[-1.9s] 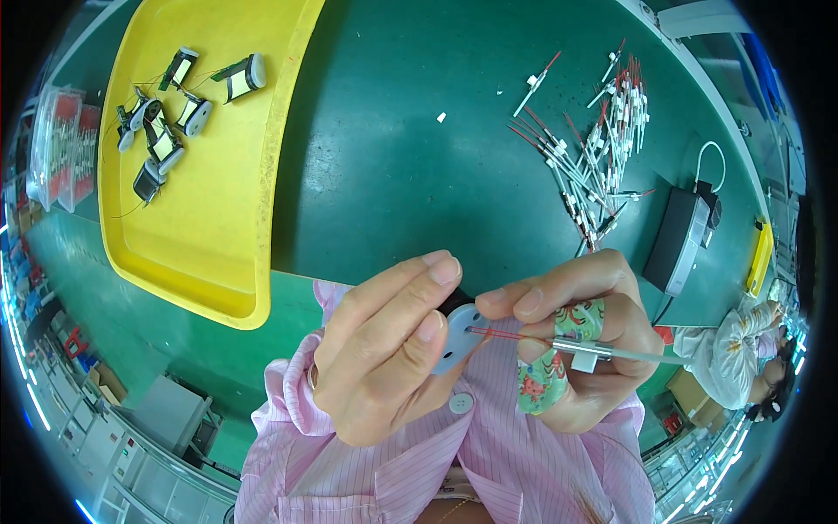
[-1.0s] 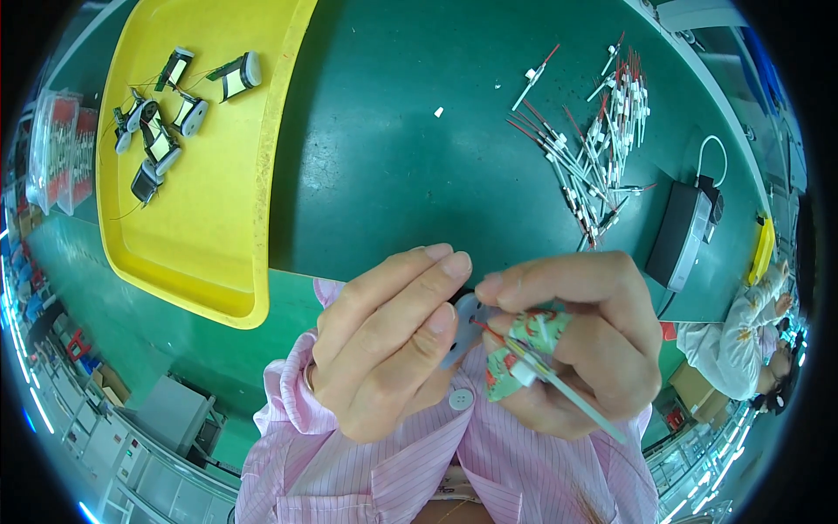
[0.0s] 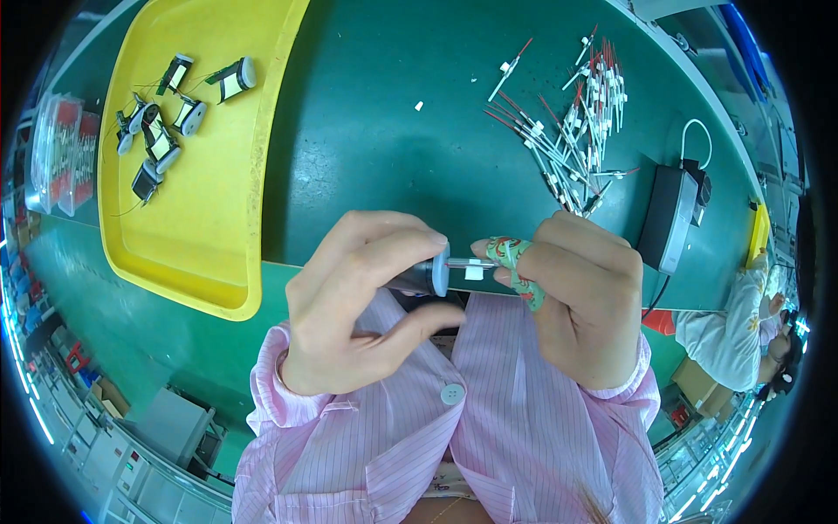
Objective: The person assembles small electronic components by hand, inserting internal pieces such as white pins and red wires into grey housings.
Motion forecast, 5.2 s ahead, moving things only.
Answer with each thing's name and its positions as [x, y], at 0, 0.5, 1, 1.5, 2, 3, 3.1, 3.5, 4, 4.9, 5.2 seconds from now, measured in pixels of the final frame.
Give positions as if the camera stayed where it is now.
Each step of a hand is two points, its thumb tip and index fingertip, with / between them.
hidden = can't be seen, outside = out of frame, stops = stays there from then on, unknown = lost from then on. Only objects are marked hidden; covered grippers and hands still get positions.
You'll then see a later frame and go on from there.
black component with grey end cap: [424, 270] [414, 294] [423, 285] outside hidden hidden hidden hidden hidden hidden hidden
white pin with red wires: [474, 265] [466, 297] [463, 288] outside hidden hidden hidden hidden hidden hidden hidden
black component with grey end cap: [234, 80] [234, 80] [234, 80] [234, 80] [195, 154] [404, 318] [396, 313] [424, 285] [442, 303] [430, 303] [432, 307]
white pin with red wires: [508, 71] [508, 71] [508, 71] [508, 71] [500, 53] [541, 284] [543, 275] [584, 254] [587, 275] [565, 340] [553, 346]
left hand: [440, 290]/[436, 239] [430, 320]/[420, 256] [438, 295]/[430, 234] [218, 114]/[225, 70] [226, 171]/[209, 117] [460, 299]/[469, 293] [452, 292]/[458, 283] [462, 311]/[464, 247] [466, 368]/[458, 239] [471, 346]/[458, 263] [448, 342]/[452, 270]
right hand: [527, 292]/[504, 262] [510, 321]/[510, 295] [498, 313]/[492, 278] outside [536, 98]/[527, 89] [486, 308]/[488, 284] [490, 300]/[491, 278] [507, 297]/[521, 278] [520, 303]/[525, 284] [482, 332]/[521, 309] [480, 332]/[527, 322]

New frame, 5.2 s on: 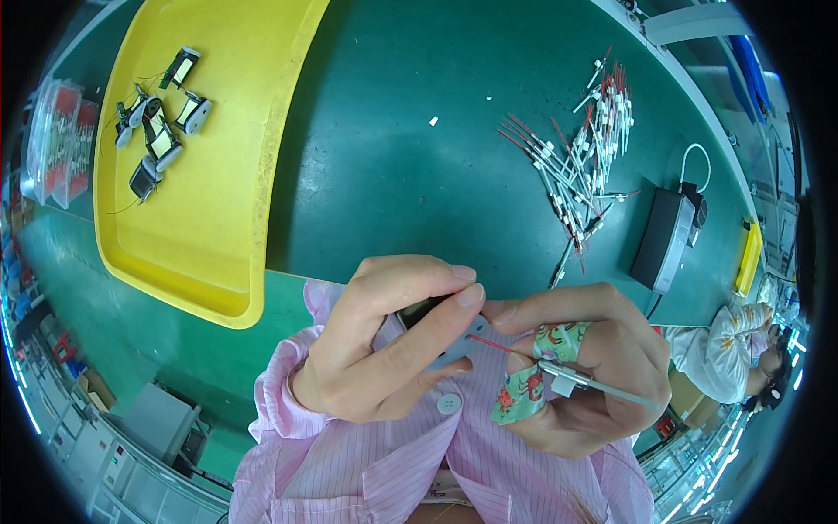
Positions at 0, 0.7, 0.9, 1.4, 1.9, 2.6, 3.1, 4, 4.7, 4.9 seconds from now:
white pin with red wires: [566, 375] [545, 381] [544, 383] [531, 388] [547, 378] [555, 374] [552, 371] [542, 377] [540, 366] [550, 353]
left hand: [455, 360]/[468, 295] [452, 364]/[465, 297] [446, 366]/[465, 299] [448, 358]/[466, 296] [477, 345]/[461, 288] [481, 349]/[460, 282] [480, 352]/[459, 281] [454, 339]/[457, 274] stops
right hand: [494, 357]/[538, 349] [474, 356]/[524, 347] [477, 349]/[525, 354] [476, 354]/[514, 369] [487, 347]/[530, 346] [475, 352]/[522, 341] [462, 358]/[520, 338] [460, 322]/[522, 341] [464, 335]/[518, 328] [470, 343]/[513, 323]

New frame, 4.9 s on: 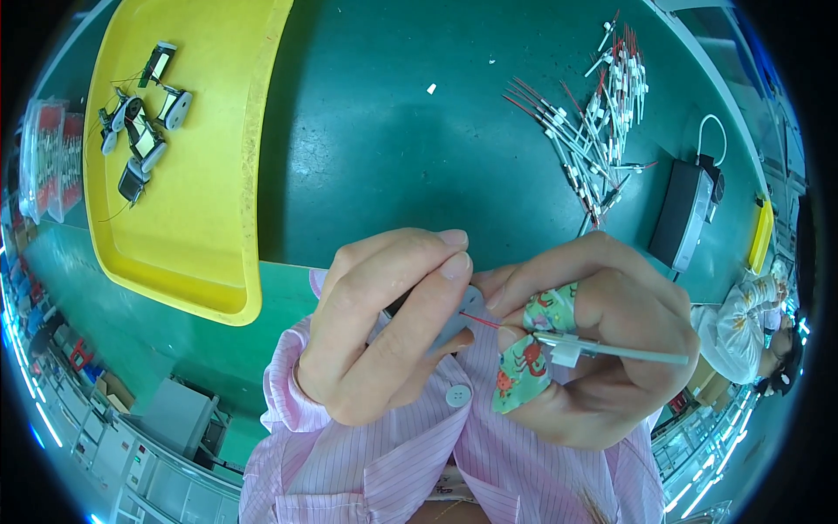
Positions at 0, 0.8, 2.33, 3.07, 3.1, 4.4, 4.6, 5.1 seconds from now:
black component with grey end cap: [448, 317] [402, 337] [431, 343] [441, 340] [440, 340] [443, 333] [438, 330] [423, 303]
white pin with red wires: [568, 345] [583, 330] [560, 392] [539, 402] [537, 400] [545, 380] [527, 380] [496, 362]
left hand: [458, 327]/[462, 260] [455, 334]/[461, 315] [467, 331]/[456, 289] [476, 325]/[451, 282] [476, 324]/[450, 279] [485, 326]/[453, 269] [480, 317]/[447, 267] [461, 313]/[437, 250]
right hand: [479, 342]/[529, 317] [496, 346]/[521, 337] [463, 373]/[536, 359] [471, 330]/[540, 352] [471, 330]/[538, 354] [445, 345]/[527, 360] [448, 340]/[531, 358] [455, 325]/[520, 318]

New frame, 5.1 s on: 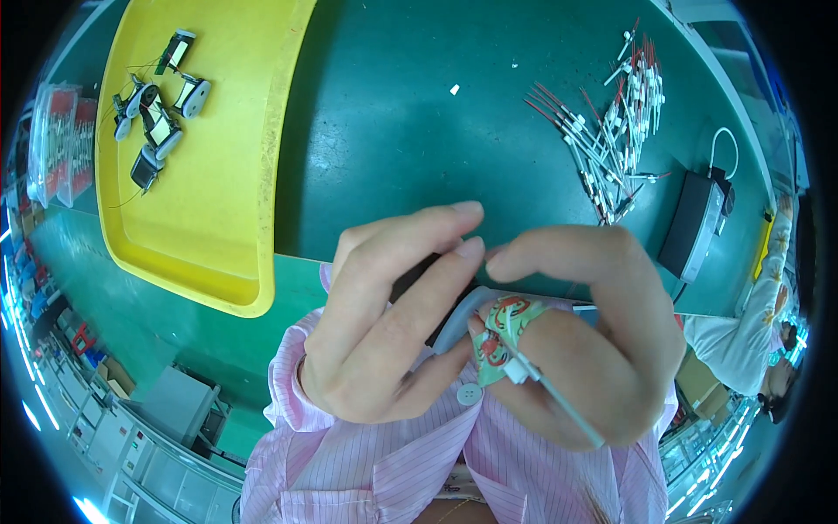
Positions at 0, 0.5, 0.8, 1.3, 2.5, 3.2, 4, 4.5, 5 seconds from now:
black component with grey end cap: [445, 304] [466, 292] [458, 270] [461, 258] outside stops
white pin with red wires: [525, 365] [524, 286] [510, 277] [493, 263] outside stops
black component with grey end cap: [177, 50] [177, 50] [177, 50] [177, 50] [186, 36] [99, 220] [532, 328] hidden hidden
white pin with red wires: hidden hidden hidden hidden hidden [572, 147] [559, 282] [576, 259] [554, 286]
left hand: [479, 315]/[464, 253] [479, 347]/[463, 269] [469, 334]/[459, 257] [462, 297]/[456, 247] [209, 54]/[194, 21] [165, 268]/[126, 144] [483, 297]/[494, 289] [462, 265]/[467, 235] [448, 287]/[461, 264]
right hand: [477, 328]/[541, 324] [551, 306]/[563, 299] [554, 319]/[557, 308] [528, 301]/[523, 287] outside [594, 187]/[602, 172] [553, 307]/[565, 287] [555, 308]/[560, 286] [545, 325]/[556, 317]

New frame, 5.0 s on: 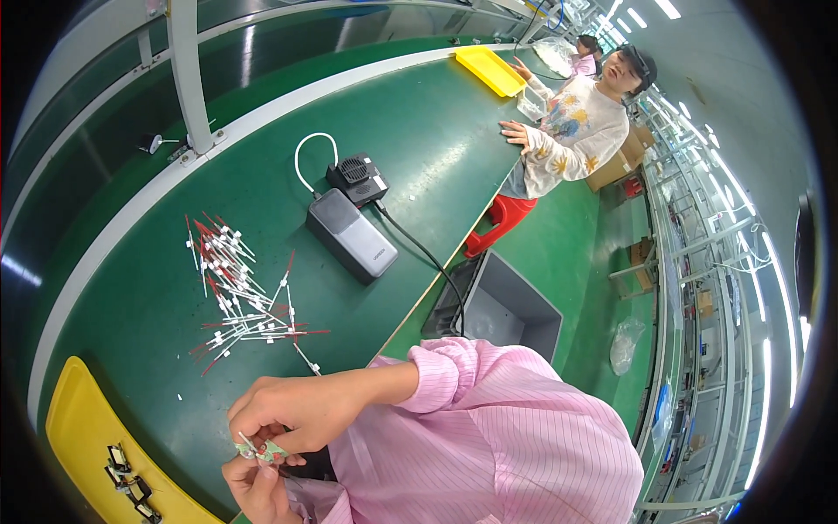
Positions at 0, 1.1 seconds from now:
white pin with red wires: [247, 445] [249, 331]
left hand: [268, 471]/[258, 458] [174, 501]/[149, 489]
right hand: [274, 457]/[272, 449] [261, 347]/[264, 337]

